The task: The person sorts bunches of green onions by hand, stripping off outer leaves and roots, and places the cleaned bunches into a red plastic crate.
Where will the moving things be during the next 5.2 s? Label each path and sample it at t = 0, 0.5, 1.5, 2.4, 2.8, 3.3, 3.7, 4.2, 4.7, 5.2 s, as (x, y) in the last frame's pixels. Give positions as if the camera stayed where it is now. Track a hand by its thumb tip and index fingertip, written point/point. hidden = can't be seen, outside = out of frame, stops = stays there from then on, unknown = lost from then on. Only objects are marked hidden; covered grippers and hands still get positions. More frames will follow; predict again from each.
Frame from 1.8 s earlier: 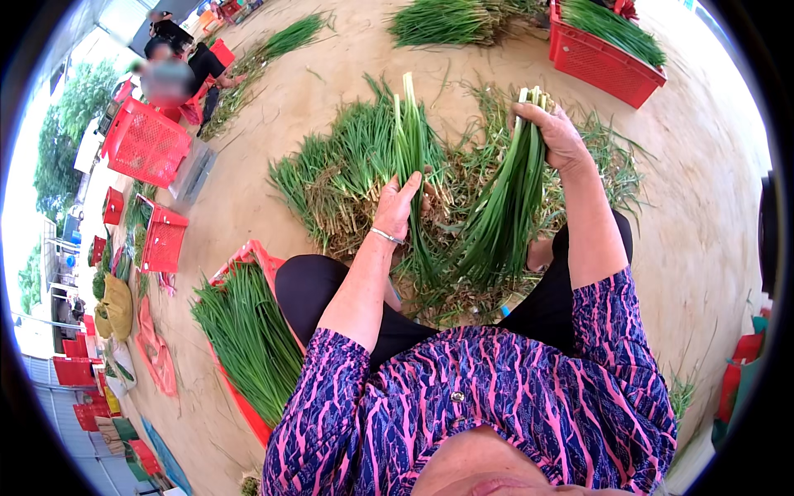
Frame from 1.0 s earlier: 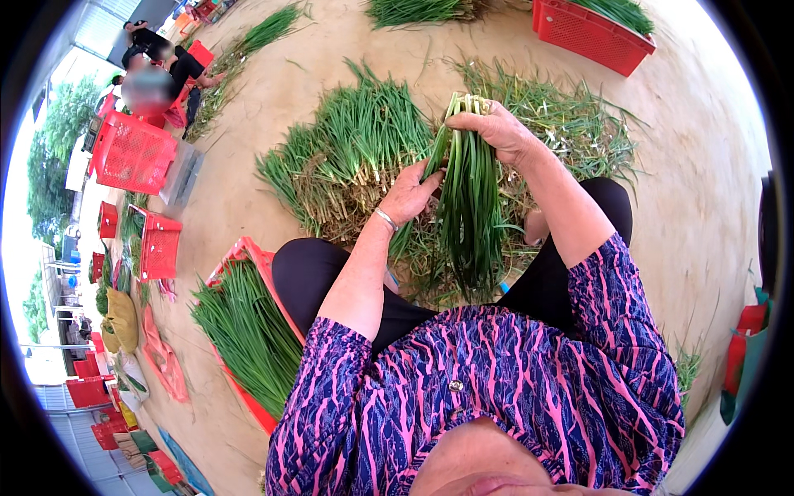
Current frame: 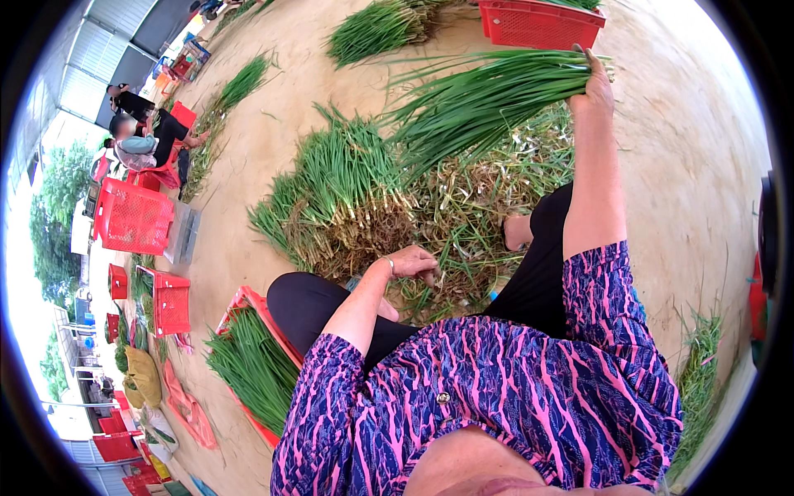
bunch of green onions: (496, 97) (445, 145) (320, 193) (348, 311) (354, 308) (358, 305) (359, 302) (364, 297) (365, 302) (362, 305)
left hand: (436, 265)/(439, 273) (392, 185)/(474, 157) (331, 268)/(339, 245) (346, 410)/(352, 387) (349, 411)/(354, 391) (353, 411)/(357, 389) (354, 410)/(358, 386) stops
right hand: (587, 48)/(579, 46) (427, 151)/(429, 134) (413, 238)/(417, 229) (420, 173)/(412, 183) (406, 167)/(397, 177) (386, 224)/(387, 227) (432, 179)/(438, 184) (373, 211)/(390, 205) (388, 208)/(397, 208) (423, 167)/(419, 162)

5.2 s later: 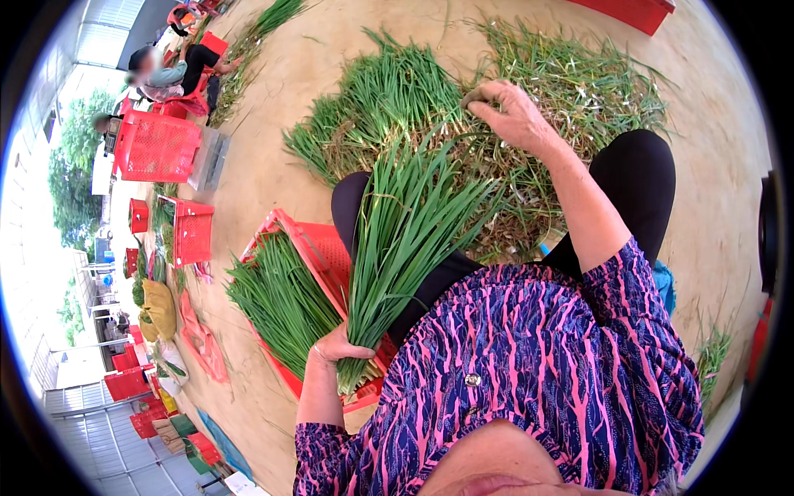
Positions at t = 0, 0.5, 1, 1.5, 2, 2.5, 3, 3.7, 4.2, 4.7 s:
bunch of green onions: (395, 246) (396, 244) (393, 244) (394, 244) (394, 249) (394, 248) (386, 251) (366, 227) (378, 225) (384, 229)
left hand: (375, 356)/(382, 327) (374, 355)/(380, 326) (374, 355)/(380, 328) (372, 356)/(380, 329) (372, 356)/(378, 329) (373, 358)/(379, 326) (373, 358)/(381, 330) (379, 335)/(379, 310) (382, 331)/(382, 309) (384, 331)/(386, 306)
right hand: (479, 107)/(473, 101) (448, 150)/(440, 148) (437, 146)/(434, 151) (437, 157)/(429, 150) (439, 156)/(438, 154) (452, 134)/(456, 131) (410, 234)/(409, 197) (430, 180)/(430, 174) (447, 132)/(446, 113) (400, 213)/(407, 185)

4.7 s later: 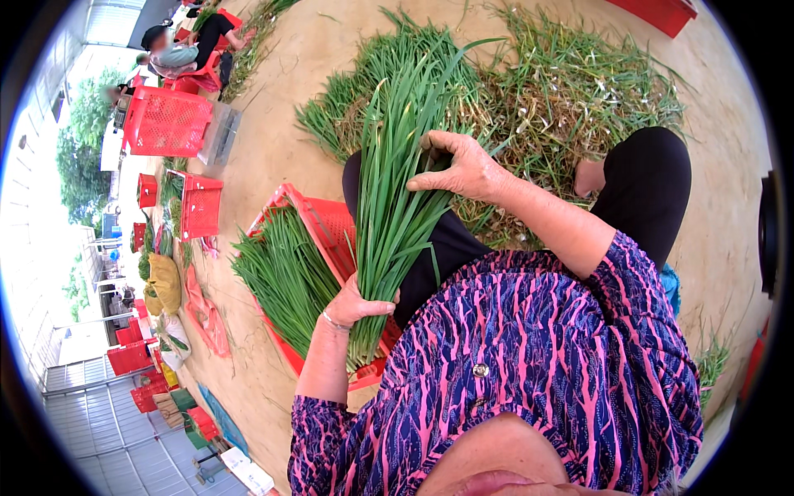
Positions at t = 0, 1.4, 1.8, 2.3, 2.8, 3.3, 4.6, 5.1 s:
bunch of green onions: (397, 205) (410, 206) (411, 206) (413, 207) (411, 214) (428, 201) (423, 215) (395, 197)
left hand: (392, 309)/(395, 283) (402, 300)/(402, 266) (402, 297)/(402, 261) (402, 298)/(401, 261) (404, 298)/(402, 251) (405, 297)/(399, 247) (406, 300)/(397, 245) (384, 292)/(358, 239)
right hand: (415, 187)/(423, 161) (429, 164)/(429, 142) (430, 138)/(435, 148) (449, 125)/(432, 119) (417, 168)/(427, 173) (483, 44)/(476, 48) (454, 106)/(451, 107) (508, 40)/(497, 40)

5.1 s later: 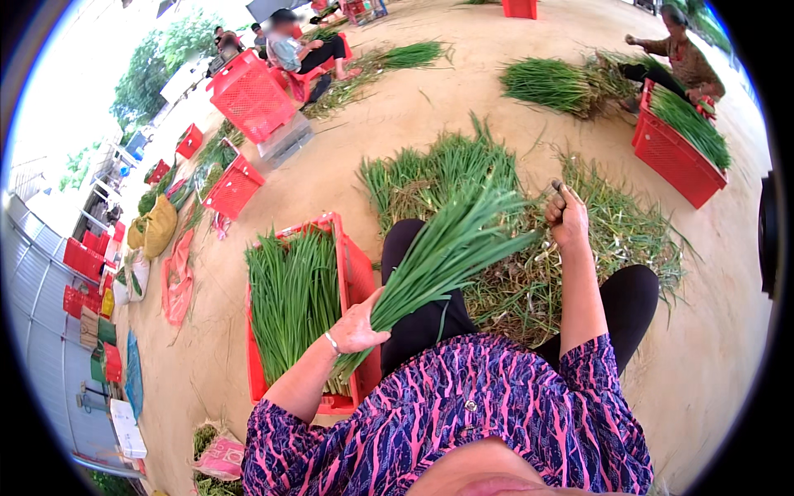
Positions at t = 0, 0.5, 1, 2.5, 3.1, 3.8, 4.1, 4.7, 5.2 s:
bunch of green onions: (432, 264) (416, 254) (420, 267) (434, 266) (437, 267) (432, 273) (439, 273) (430, 285) (434, 282)
left hand: (386, 333)/(387, 282) (368, 321)/(373, 276) (369, 322)/(382, 280) (369, 325)/(396, 284) (373, 322)/(400, 284) (378, 315)/(406, 283) (374, 316)/(404, 286) (362, 328)/(385, 295) (359, 329)/(381, 294)
right hand: (562, 183)/(555, 180) (567, 186)/(561, 178) (472, 232)/(472, 221) (484, 217)/(493, 217) (498, 202)/(504, 210) (550, 202)/(560, 194) (497, 214)/(501, 208) (579, 204)/(586, 202) (530, 208)/(526, 211)

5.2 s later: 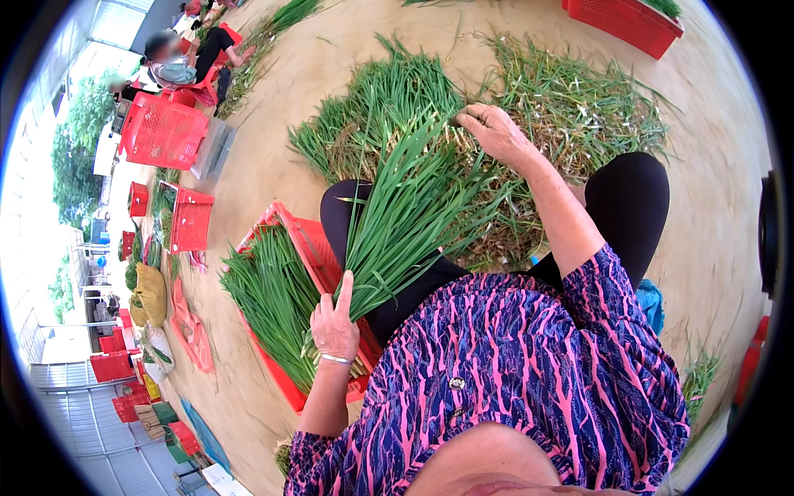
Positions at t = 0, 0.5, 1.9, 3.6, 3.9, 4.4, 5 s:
right hand: (462, 114)/(460, 118) (457, 99)/(445, 122) (440, 133)/(431, 141) (428, 111)/(428, 117) (419, 130)/(418, 127) (418, 119)/(411, 121) (410, 106)/(411, 109)

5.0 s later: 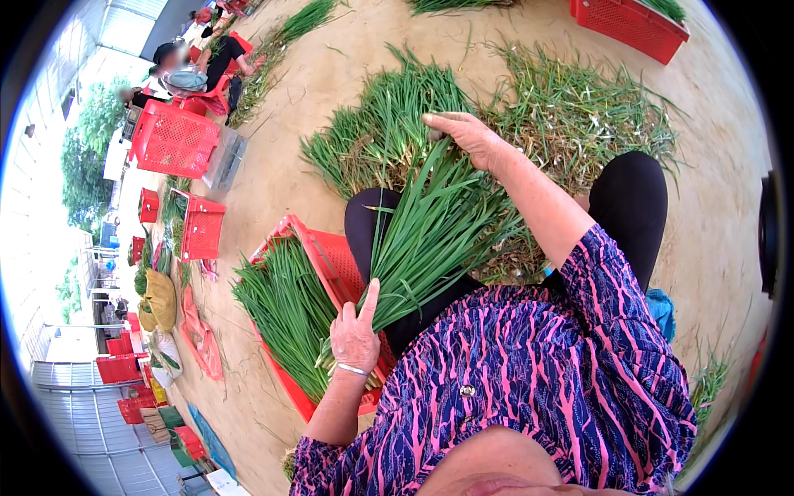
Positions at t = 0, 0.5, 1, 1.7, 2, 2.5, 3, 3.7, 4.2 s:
right hand: (426, 119)/(425, 122) (410, 133)/(411, 134) (420, 138)/(424, 141) (390, 95)/(396, 103) (408, 81)/(408, 88) (398, 212)/(407, 196) (416, 142)/(422, 138) (417, 193)/(427, 188) (493, 119)/(506, 119)

